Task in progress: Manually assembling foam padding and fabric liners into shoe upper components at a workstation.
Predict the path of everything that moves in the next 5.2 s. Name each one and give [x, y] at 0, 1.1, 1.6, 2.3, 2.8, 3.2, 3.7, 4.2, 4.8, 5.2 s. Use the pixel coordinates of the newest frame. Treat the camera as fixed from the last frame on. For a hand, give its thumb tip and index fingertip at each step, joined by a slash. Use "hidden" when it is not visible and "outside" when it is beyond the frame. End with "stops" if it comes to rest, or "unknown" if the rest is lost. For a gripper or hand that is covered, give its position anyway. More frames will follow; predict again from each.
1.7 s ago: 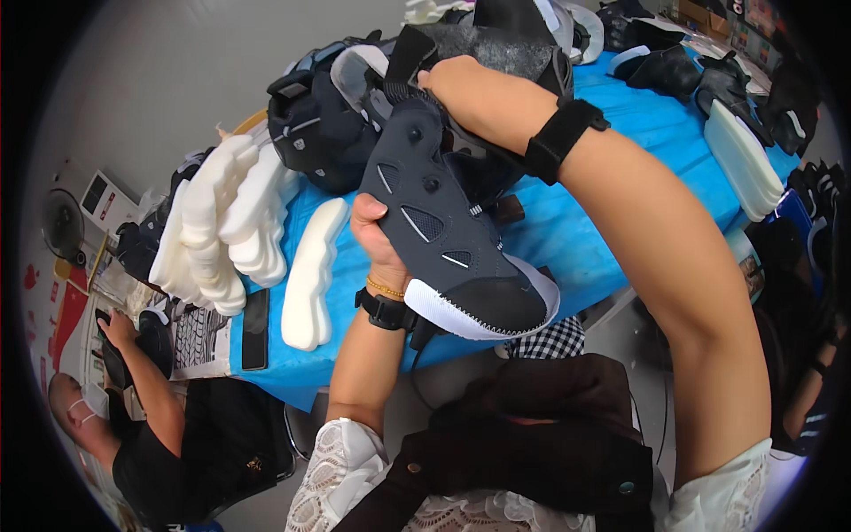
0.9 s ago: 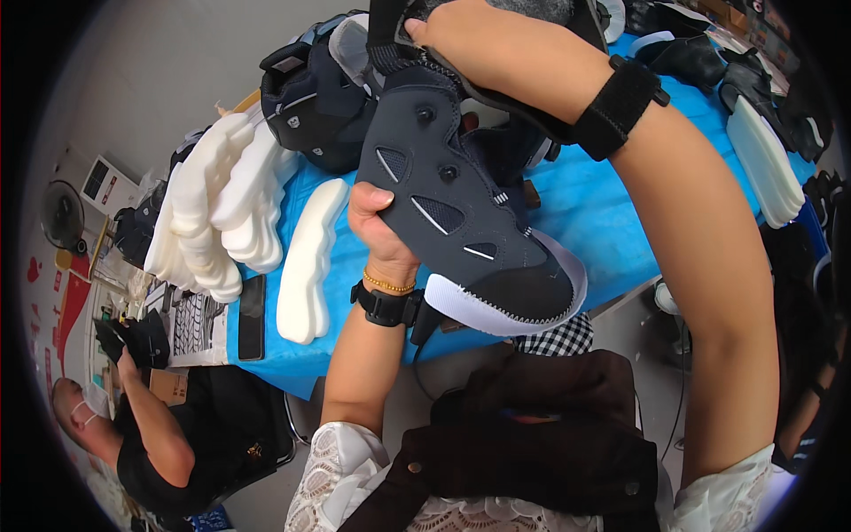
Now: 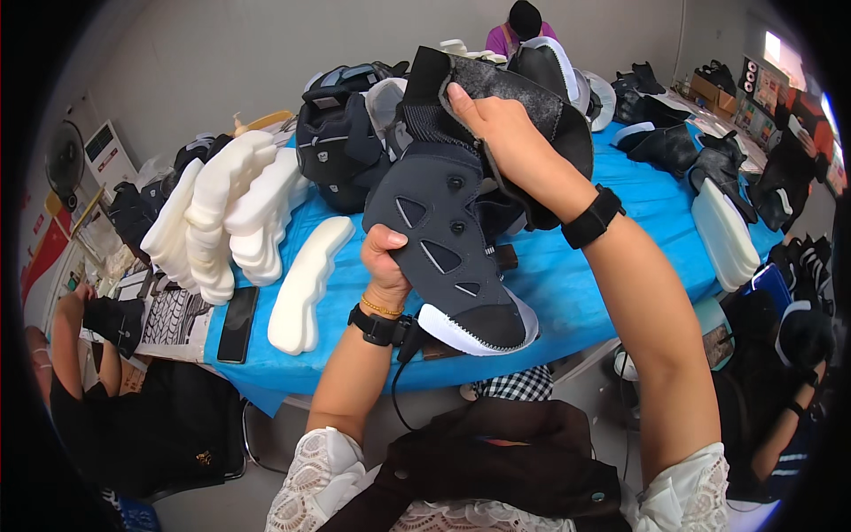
dark gray boot upper with black mesh liner: [445, 219] [466, 212] [460, 207] [465, 213] [467, 227] [454, 197] [473, 157] [435, 181] [440, 185] [426, 186]
stack of black and gray boot uppers: [556, 77] [556, 77] [556, 77] [556, 77] [556, 77] [556, 77] [549, 110] [545, 131] [573, 148] [640, 158]
left hand: [387, 238]/[425, 182] [414, 229]/[455, 194] [397, 217]/[440, 178] [407, 210]/[447, 188] [407, 219]/[448, 190] [418, 234]/[430, 190] [478, 253]/[479, 221] [399, 220]/[404, 182] [393, 213]/[413, 189] [379, 221]/[401, 186]
right hand: [454, 110]/[448, 93] [485, 144]/[469, 116] [463, 101]/[484, 136] [435, 106]/[458, 121] [458, 114]/[478, 143] [492, 62]/[476, 80] [566, 13]/[549, 16] [520, 175]/[550, 140] [631, 153]/[639, 128] [655, 204]/[658, 195]

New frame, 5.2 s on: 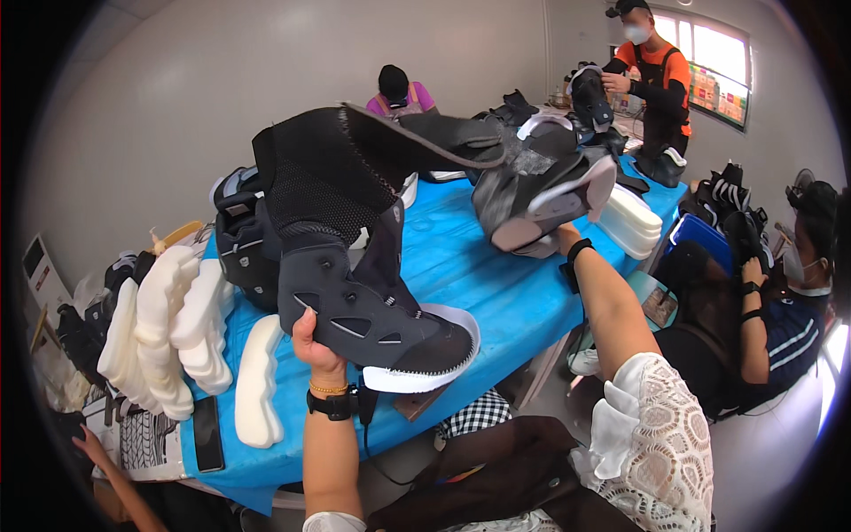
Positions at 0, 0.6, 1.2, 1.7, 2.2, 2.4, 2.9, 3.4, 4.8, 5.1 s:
dark gray boot upper with black mesh liner: [346, 259] [364, 247] [371, 245] [369, 246] [369, 249] [376, 247] [372, 222] [395, 233] [437, 157] [454, 139]
stack of black and gray boot uppers: [539, 180] [576, 180] [561, 183] [487, 135] stops
black boot upper with gray fuzzy lining and white trim: hidden hidden hidden [554, 258] [532, 199] [537, 191] [560, 166] stops
left hand: [313, 299]/[325, 264] [328, 292]/[343, 266] [343, 294]/[351, 265] [339, 293]/[349, 267] [339, 301]/[345, 272] [357, 302]/[362, 272] [417, 299]/[411, 276] [431, 305]/[425, 284] [449, 279]/[385, 225] [350, 252]/[392, 211]
right hand: [564, 215]/[566, 206] [625, 247]/[649, 238] [574, 146]/[585, 140] [539, 260]/[544, 237] [559, 201]/[554, 175] [591, 191]/[592, 181] [467, 64]/[456, 121] [405, 125]/[395, 171] [464, 76]/[481, 78] [467, 98]/[488, 92]

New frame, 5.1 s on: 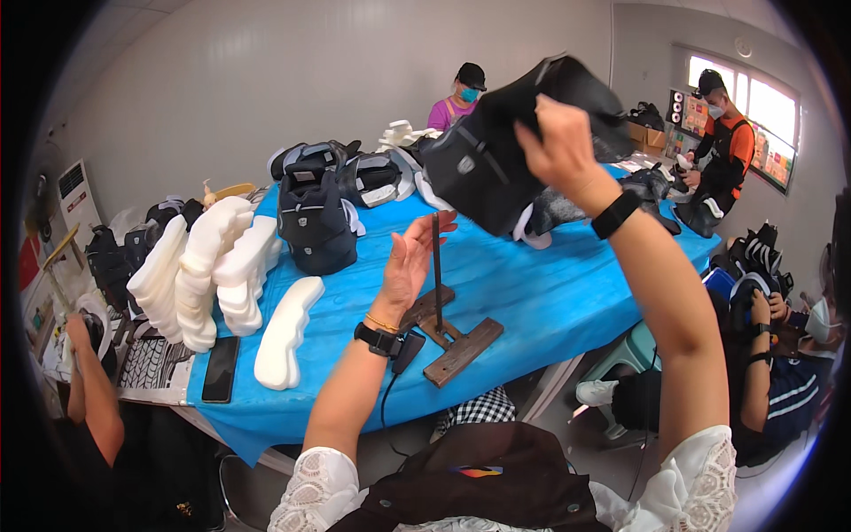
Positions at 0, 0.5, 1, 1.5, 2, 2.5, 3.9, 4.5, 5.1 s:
dark gray boot upper with black mesh liner: [499, 153] [420, 227] [431, 234] [432, 228] [430, 231] [439, 243] [437, 247] [442, 232] [442, 221]
left hand: [398, 231]/[436, 207] [352, 258]/[396, 206] [397, 285]/[417, 232] [404, 283]/[432, 241] [400, 286]/[427, 243] [400, 288]/[421, 248] [422, 291]/[429, 280] [417, 278]/[433, 251] [425, 289]/[432, 261]
right hand: [513, 122]/[529, 119] [423, 169]/[424, 158] [412, 167]/[446, 181] [414, 173]/[441, 179] [429, 181]/[455, 192] [424, 182]/[445, 190] [446, 200]/[438, 198] [438, 177]/[455, 164] [470, 140]/[473, 160]

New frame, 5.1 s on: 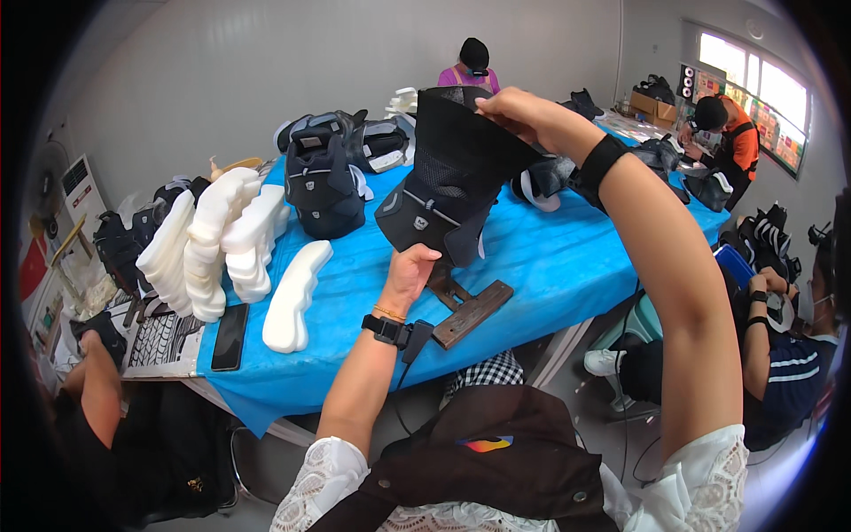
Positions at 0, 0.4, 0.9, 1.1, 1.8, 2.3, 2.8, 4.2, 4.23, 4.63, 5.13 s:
dark gray boot upper with black mesh liner: [445, 180] [433, 184] [435, 187] [427, 190] [434, 193] [438, 173] [408, 167] [432, 187] [429, 190] [439, 193] [444, 185]
left hand: [431, 247]/[437, 219] [451, 248]/[450, 233] [459, 250]/[458, 235] [456, 254]/[455, 246] [342, 224]/[407, 205] [375, 193]/[374, 177] [394, 222]/[417, 207] [411, 240]/[430, 202] [399, 232]/[427, 201] [397, 207]/[431, 197] [397, 200]/[434, 190]
right hand: [472, 99]/[475, 119] [441, 83]/[458, 114] [483, 155]/[481, 143] [467, 162]/[457, 153] [448, 148]/[457, 138] [460, 125]/[451, 136] [446, 124]/[430, 120] [414, 117]/[423, 122] [419, 122]/[421, 121] [443, 139]/[445, 137] [447, 143]/[447, 139]

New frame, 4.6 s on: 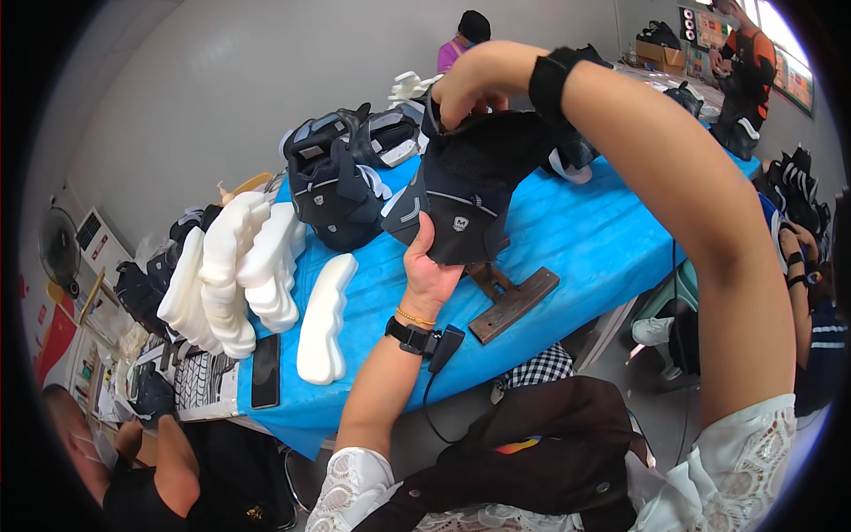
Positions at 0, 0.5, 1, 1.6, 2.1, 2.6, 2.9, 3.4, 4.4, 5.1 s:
dark gray boot upper with black mesh liner: [463, 186] [467, 177] [462, 188] [465, 188] [464, 192] [468, 194] [474, 199] [476, 201] [477, 188] [484, 194]
left hand: [417, 210]/[453, 191] [416, 202]/[456, 183] [431, 205]/[463, 190] [440, 226]/[464, 203] [421, 215]/[456, 191] [428, 216]/[459, 194] [434, 221]/[460, 198] [437, 227]/[463, 197] [443, 217]/[469, 200] [439, 215]/[461, 196]
right hand: [456, 125]/[458, 121] [462, 128]/[461, 123] [454, 116]/[469, 120] [434, 112]/[450, 112] [438, 116]/[454, 117] [445, 111]/[468, 120] [457, 113]/[471, 122] [462, 119]/[472, 128] [442, 109]/[460, 122] [453, 114]/[467, 121]

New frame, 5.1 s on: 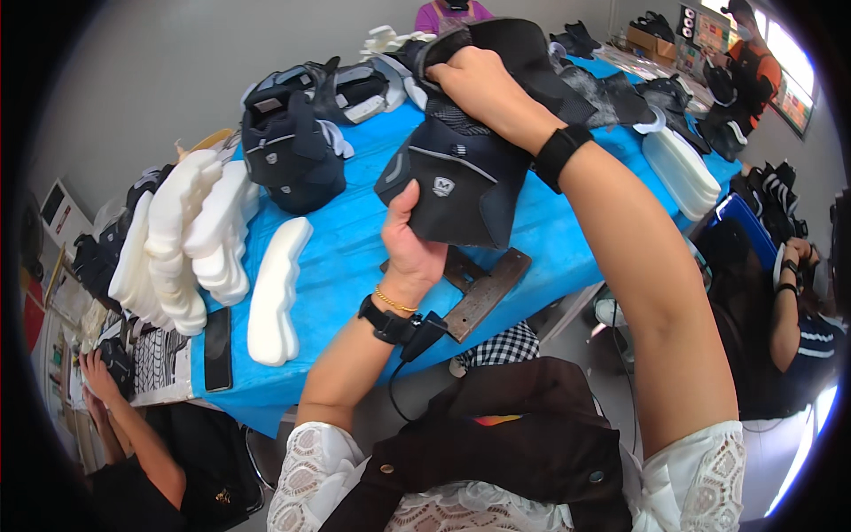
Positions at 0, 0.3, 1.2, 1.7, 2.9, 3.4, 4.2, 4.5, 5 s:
dark gray boot upper with black mesh liner: [459, 160] [458, 165] [448, 141] [429, 127] [411, 136] [410, 139] [411, 139] [394, 158] [406, 191]
left hand: [406, 180]/[433, 159] [405, 181]/[432, 161] [403, 178]/[418, 149] [468, 221]/[463, 198] [437, 225]/[419, 207] [456, 239]/[451, 221] [357, 218]/[408, 145] [340, 224]/[390, 147] [373, 245]/[391, 159]
right hand: [433, 67]/[447, 77] [436, 65]/[444, 74] [421, 66]/[434, 68] [583, 80]/[554, 65] [484, 108]/[501, 111] [481, 80]/[483, 86] [455, 31]/[451, 3] [490, 39]/[482, 25] [479, 103]/[465, 77]

